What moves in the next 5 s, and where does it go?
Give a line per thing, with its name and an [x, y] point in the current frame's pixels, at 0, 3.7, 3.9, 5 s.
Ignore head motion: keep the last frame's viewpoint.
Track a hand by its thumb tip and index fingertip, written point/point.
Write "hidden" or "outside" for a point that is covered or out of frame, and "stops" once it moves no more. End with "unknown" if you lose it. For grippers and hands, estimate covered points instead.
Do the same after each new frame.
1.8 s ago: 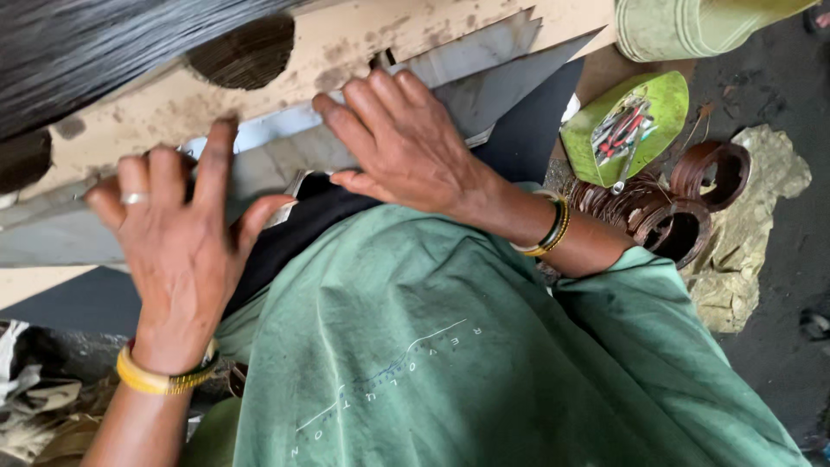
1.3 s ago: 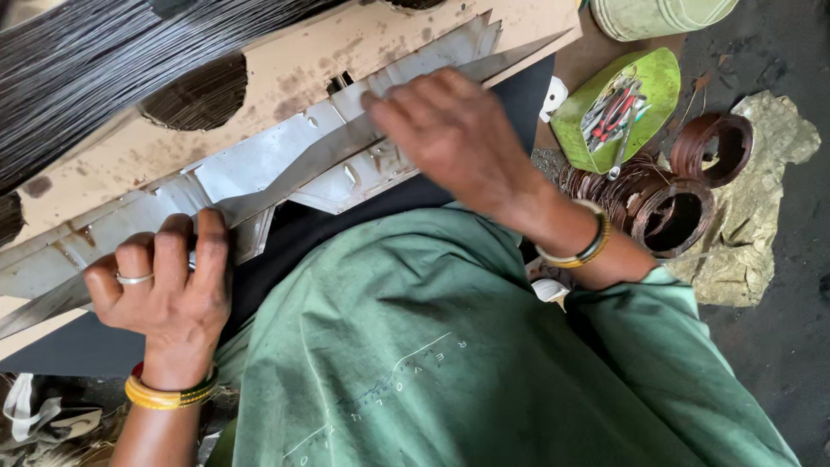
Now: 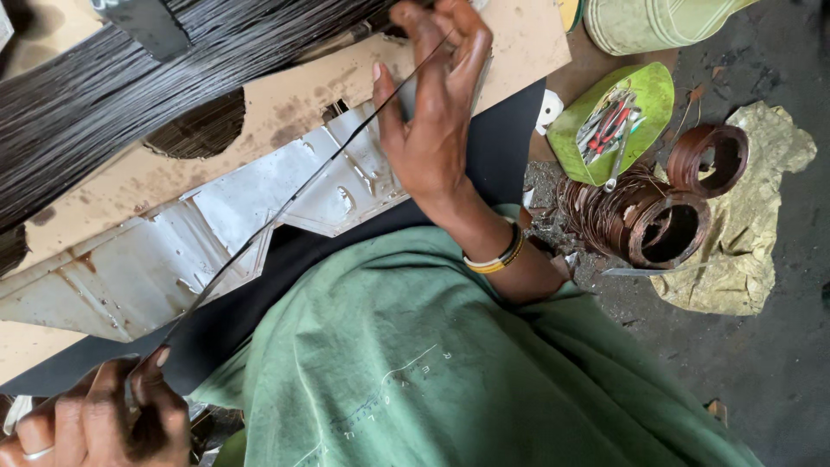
left hand: [144, 382]/[113, 380] [120, 183]/[123, 171] [107, 189]/[113, 180] unknown
right hand: [380, 63]/[408, 11] outside outside [420, 30]/outside

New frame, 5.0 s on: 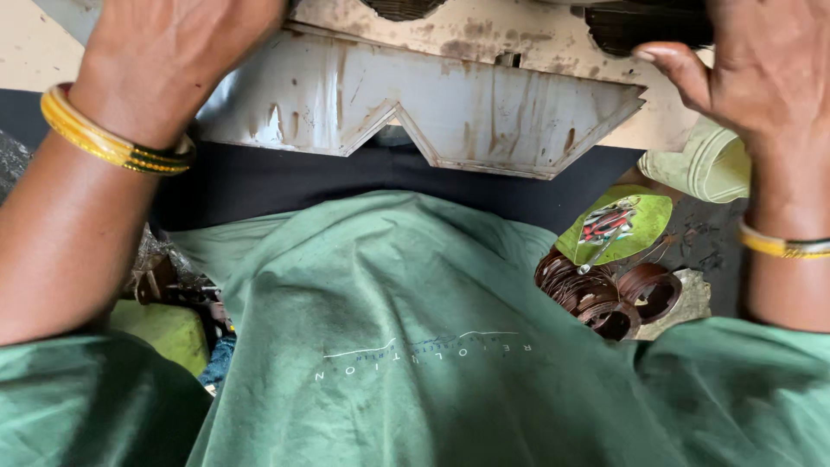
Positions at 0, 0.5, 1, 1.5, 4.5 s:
thin notched steel lamination sheet: hidden hidden hidden [422, 85] outside
right hand: [659, 51]/outside [578, 6]/outside [605, 26]/outside [450, 145]/[487, 51] outside

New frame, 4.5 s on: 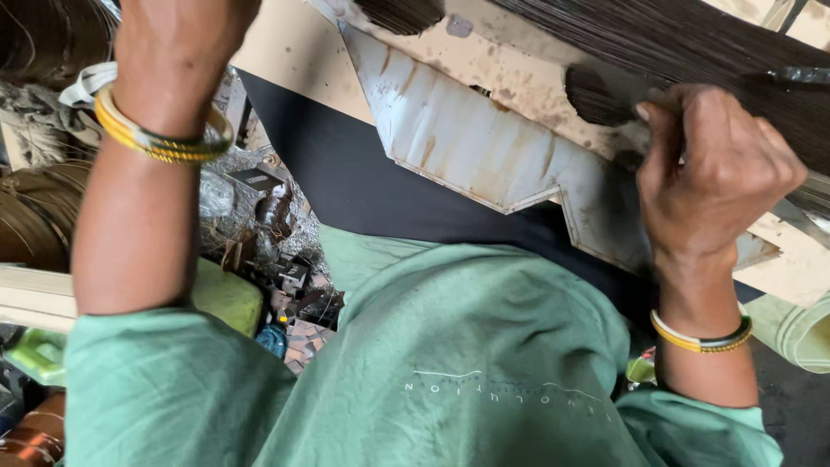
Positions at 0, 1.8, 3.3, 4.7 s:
knife with black taped handle: [798, 75] hidden [757, 240] hidden

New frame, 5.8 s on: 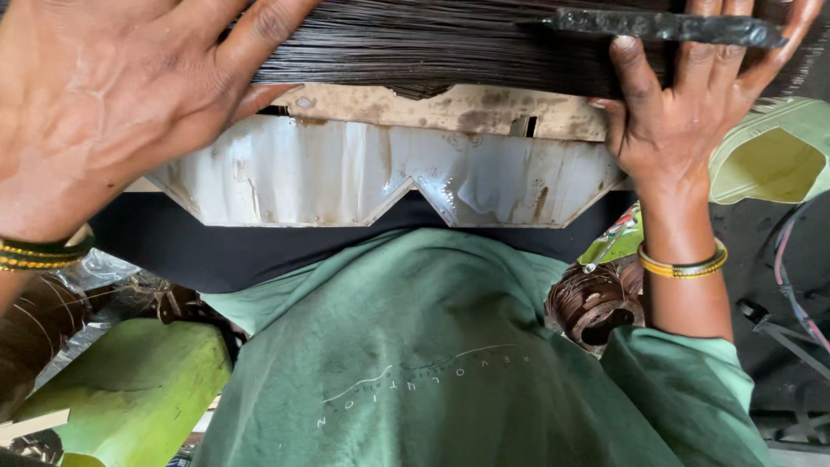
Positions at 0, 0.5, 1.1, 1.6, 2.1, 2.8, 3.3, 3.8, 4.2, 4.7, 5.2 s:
stack of notched steel lamination sheets: [412, 153] [412, 153] [414, 148] [414, 149] [416, 154] [420, 146] [419, 151] [421, 142] [431, 164] [375, 141] [377, 180]
left hand: [269, 83]/outside [367, 192]/[369, 119] [385, 202]/[369, 117] [388, 198]/[370, 117] [389, 199]/[376, 113] [382, 193]/[374, 101] [388, 188]/[380, 89] unknown
right hand: [591, 106]/[622, 33] [526, 155]/[583, 86] [439, 196]/[465, 114] [438, 203]/[466, 120] [453, 194]/[468, 121] [451, 183]/[471, 107] [445, 186]/[467, 107] [458, 170]/[470, 94] [461, 177]/[496, 111] [645, 220]/[615, 207] [604, 201]/[591, 174]

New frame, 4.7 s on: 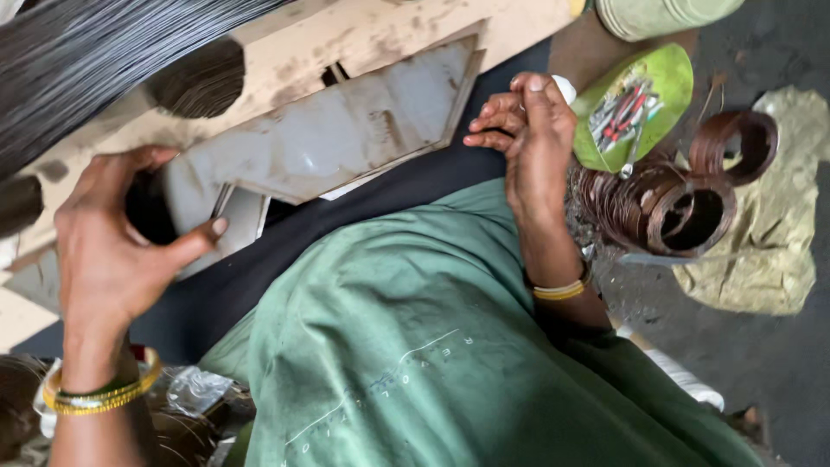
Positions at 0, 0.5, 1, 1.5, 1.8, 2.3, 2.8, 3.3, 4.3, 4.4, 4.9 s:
stack of notched steel lamination sheets: [220, 162] [232, 184] [200, 180] [240, 187] [242, 182] [205, 193] [229, 161] [245, 158] stops
thin notched steel lamination sheet: hidden hidden hidden hidden hidden hidden hidden [258, 150] [261, 167] [256, 168] [254, 173]
left hand: [217, 226]/[166, 159] [188, 251]/[146, 190] [167, 254]/[128, 190] [228, 250]/[179, 186] [260, 242]/[199, 175] [256, 227]/[176, 152] [249, 216]/[177, 134] [268, 207]/[197, 130] [269, 230]/[188, 144] [265, 233]/[182, 148] [263, 227]/[185, 157]
right hand: [538, 79]/[508, 88] [489, 90]/[465, 75] [475, 81]/[458, 62] [479, 76]/[478, 45] [488, 63]/[503, 30] [457, 40]/[441, 14] [457, 30]/[446, 7] [340, 128]/[329, 38] [302, 194]/[284, 120] [301, 197]/[284, 124] [291, 201]/[272, 132]

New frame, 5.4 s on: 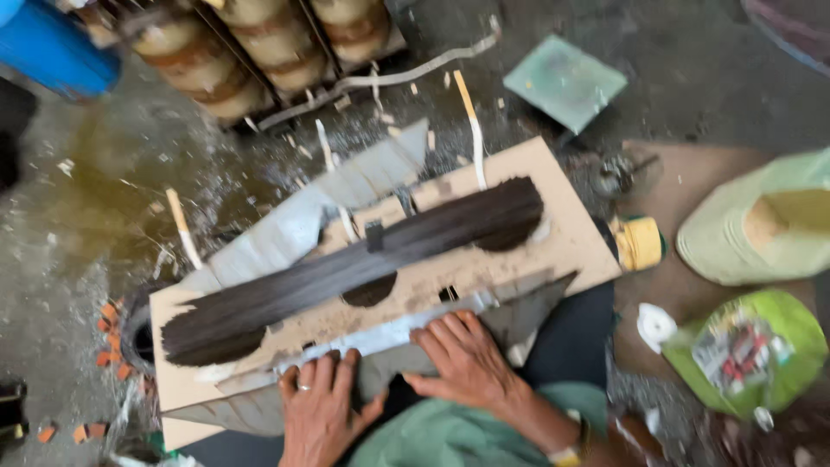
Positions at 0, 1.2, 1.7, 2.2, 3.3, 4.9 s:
thin notched steel lamination sheet: [389, 363] [396, 362] [417, 301] [416, 301] [387, 329] [379, 293]
left hand: [381, 392]/[347, 352] [358, 391]/[339, 384] [335, 355]/[340, 348] [326, 374]/[327, 367] [286, 444]/[277, 437] [347, 328]/[347, 317]
right hand: [408, 378]/[413, 334] [463, 335]/[442, 320] unknown

